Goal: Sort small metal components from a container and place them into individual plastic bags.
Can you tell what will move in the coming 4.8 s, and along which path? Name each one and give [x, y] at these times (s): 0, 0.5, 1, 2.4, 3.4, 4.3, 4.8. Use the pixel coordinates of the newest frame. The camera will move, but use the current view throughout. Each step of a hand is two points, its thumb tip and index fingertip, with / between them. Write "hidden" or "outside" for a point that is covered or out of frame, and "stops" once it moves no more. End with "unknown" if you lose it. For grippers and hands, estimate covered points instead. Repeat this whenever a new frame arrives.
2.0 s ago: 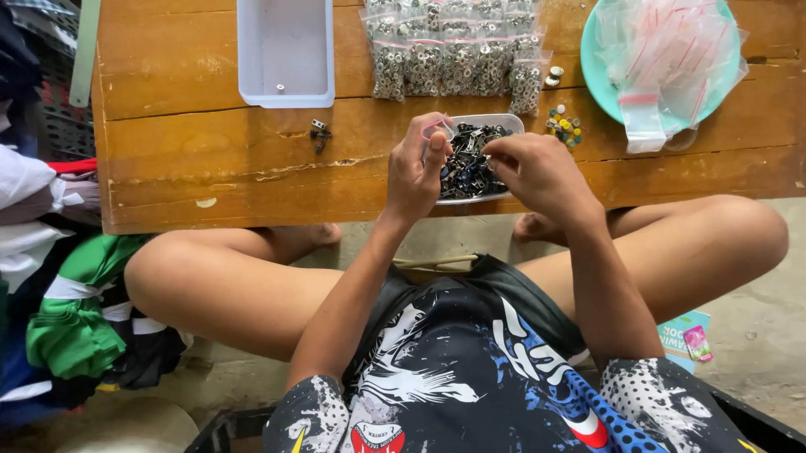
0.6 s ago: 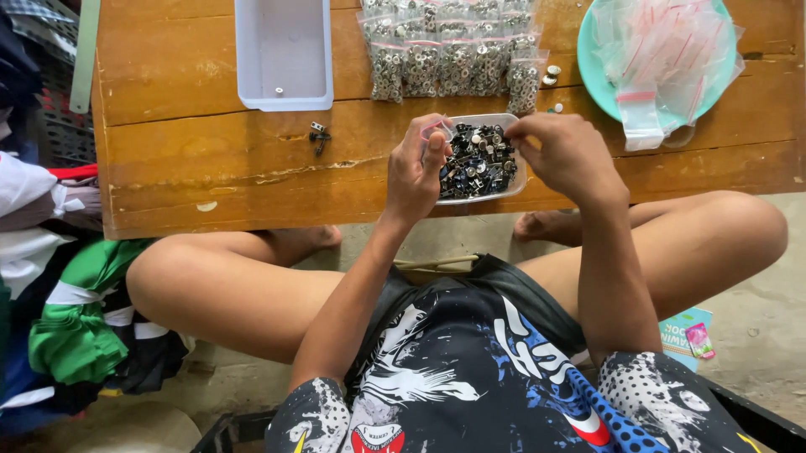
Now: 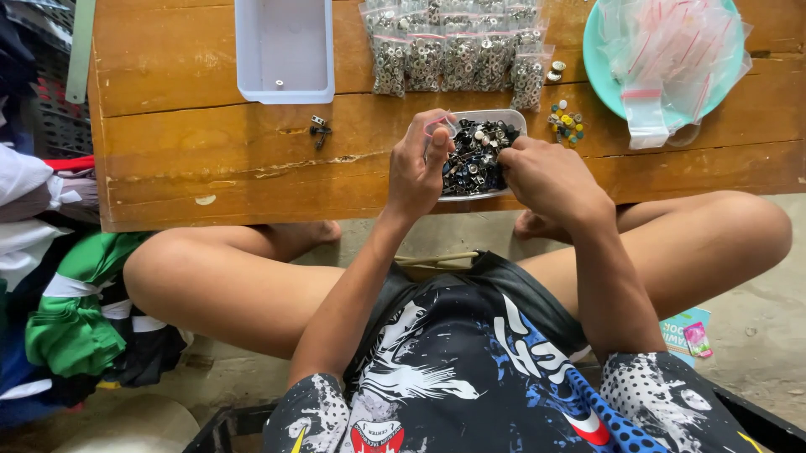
right hand: [514, 173]/[507, 172] [514, 163]/[516, 160] [515, 160]/[512, 159] [490, 160]/[478, 142] [508, 124]/[499, 120] [490, 142]/[478, 121] [506, 139]/[501, 129]

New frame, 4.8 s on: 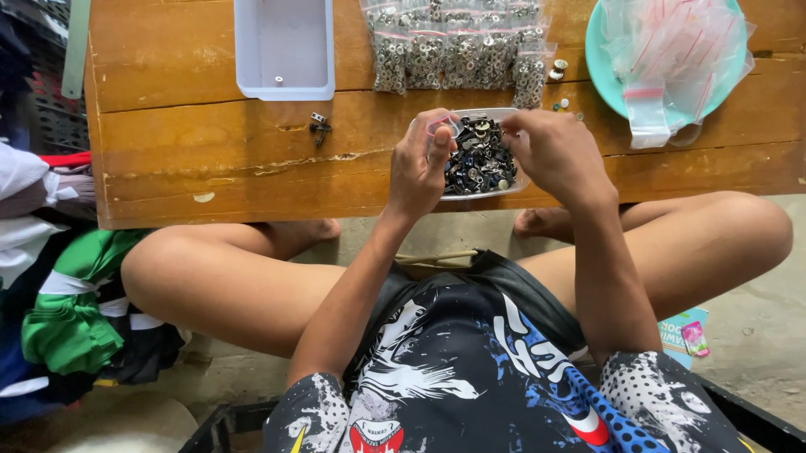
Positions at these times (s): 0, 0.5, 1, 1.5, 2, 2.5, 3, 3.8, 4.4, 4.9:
small clear zip bag: [442, 131] [442, 130] [441, 132] [441, 132] [442, 131] [441, 131] [443, 136] [457, 147] [428, 129] [427, 126]
left hand: [444, 134]/[458, 121] [445, 134]/[459, 121] [445, 134]/[460, 121] [444, 135]/[460, 122] [444, 135]/[460, 122] [443, 137]/[458, 121] [459, 139]/[464, 120] [486, 158]/[467, 129] [437, 131]/[435, 120] [442, 138]/[425, 98]
right hand: [508, 137]/[503, 126] [493, 148]/[480, 134] [507, 127]/[489, 109] [500, 131]/[488, 113] [492, 150]/[480, 122] [503, 140]/[480, 116] [494, 136]/[486, 118] [490, 123]/[485, 119] [461, 171]/[454, 152] [484, 156]/[485, 152]

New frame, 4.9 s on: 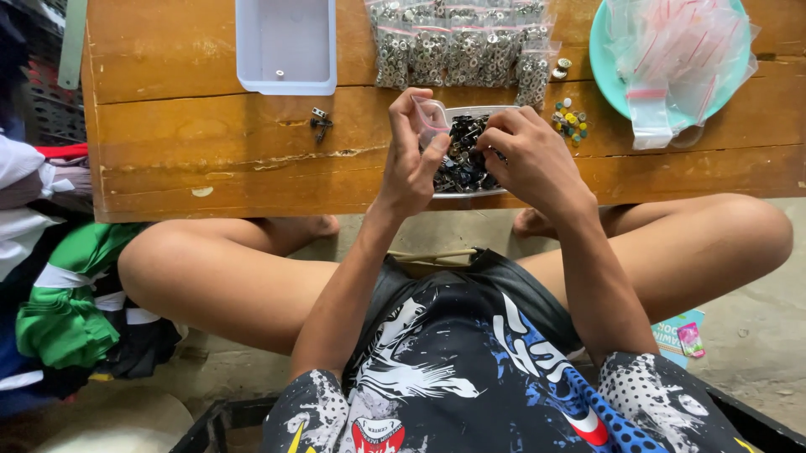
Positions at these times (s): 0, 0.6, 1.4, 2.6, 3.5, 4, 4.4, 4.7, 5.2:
small clear zip bag: [429, 122] [436, 129] [407, 120] [406, 120] [406, 119] [403, 116] [404, 119] [405, 123] [419, 128]
left hand: [444, 134]/[427, 93] [420, 111]/[424, 97] [427, 115]/[426, 106] [406, 110]/[429, 106] [400, 107]/[426, 105] [399, 109]/[426, 107] [414, 111]/[422, 102] [439, 121]/[410, 98] [451, 131]/[437, 115]
right hand: [485, 153]/[486, 150] [475, 165]/[479, 161] [480, 151]/[475, 152] [473, 158]/[460, 160] [440, 157]/[436, 154] [450, 169]/[463, 167] [465, 161]/[472, 161] [470, 156]/[463, 156] [479, 131]/[477, 126]

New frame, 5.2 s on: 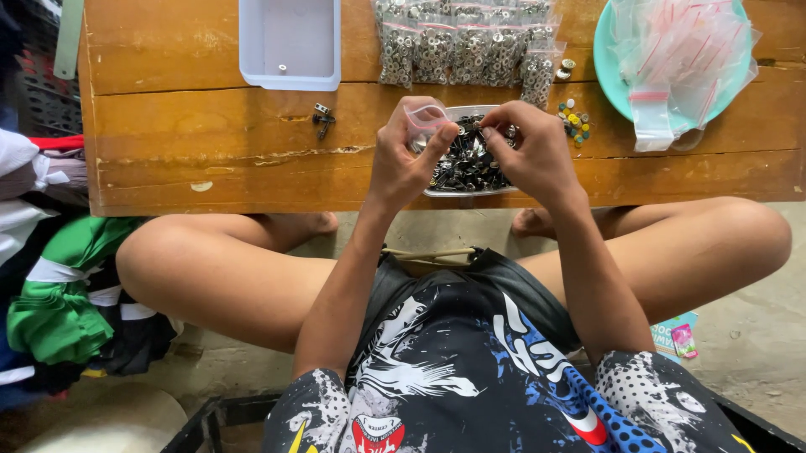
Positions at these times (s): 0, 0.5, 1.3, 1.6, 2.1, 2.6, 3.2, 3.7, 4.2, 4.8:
small clear zip bag: [424, 126] [415, 119] [452, 133] [465, 150] [466, 142] [438, 116] [419, 119] stops
small silver snap piece: hidden hidden [495, 122] [481, 137] hidden hidden hidden hidden hidden hidden
left hand: [457, 129]/[443, 113] [427, 109]/[437, 107] [476, 142]/[469, 124] [480, 151]/[479, 130] [475, 169]/[477, 137] [471, 133]/[447, 93] [448, 120]/[428, 89] [449, 121]/[445, 97] stops
right hand: [484, 131]/[482, 125] [437, 173]/[440, 165] [499, 121]/[500, 115] [489, 134]/[479, 134] [485, 133]/[484, 133] [491, 129]/[481, 116] [487, 163]/[490, 161] [468, 165]/[474, 127] [462, 177]/[447, 167] [487, 154]/[489, 135]

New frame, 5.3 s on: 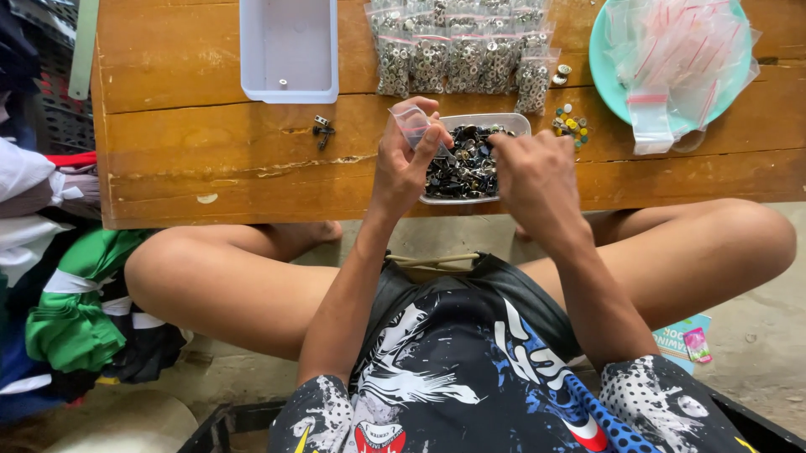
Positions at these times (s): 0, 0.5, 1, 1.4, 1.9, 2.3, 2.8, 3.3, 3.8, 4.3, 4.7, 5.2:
round brass snap button: hidden hidden hidden hidden [477, 149] [484, 145] [555, 84] [560, 75] stops
round brass snap button: hidden hidden hidden hidden hidden hidden hidden hidden hidden hidden [502, 124] [585, 79]
right hand: [496, 153]/[490, 144] [511, 138]/[510, 137] [516, 142]/[522, 147] [512, 148]/[508, 140] [492, 151]/[482, 140] [489, 143]/[480, 136] [556, 83]/[561, 76] [573, 74]/[571, 75] [477, 131]/[469, 121] [475, 135]/[483, 133] [506, 123]/[513, 116] [588, 77]/[588, 74]

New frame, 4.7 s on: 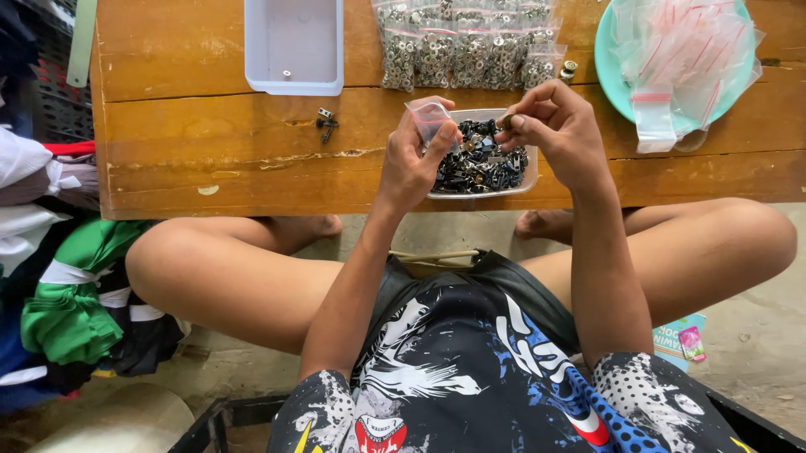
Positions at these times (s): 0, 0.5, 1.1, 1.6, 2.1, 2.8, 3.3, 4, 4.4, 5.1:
small clear zip bag: [431, 123] [433, 123] [434, 124] [422, 119] [421, 120] [426, 119] [434, 122] [470, 142] [459, 137] [453, 136]
round brass snap button: [508, 122] [591, 79] [578, 88] [570, 83] stops
small silver snap piece: hidden hidden hidden hidden hidden [503, 133] [494, 133] [481, 135] hidden hidden
left hand: [453, 127]/[453, 110] [453, 127]/[455, 110] [454, 127]/[455, 112] [435, 119]/[452, 107] [434, 121]/[449, 106] [441, 121]/[456, 108] [451, 126]/[456, 110] [488, 155]/[477, 134] [474, 144]/[468, 130] [462, 137]/[469, 128]
right hand: [511, 120]/[519, 114] [594, 77]/[593, 73] [583, 83]/[578, 84] [489, 144]/[482, 123] [482, 164]/[477, 155] [512, 129]/[497, 124] [501, 133]/[491, 131] [496, 132]/[480, 131] [524, 97]/[504, 99] [507, 143]/[504, 137]

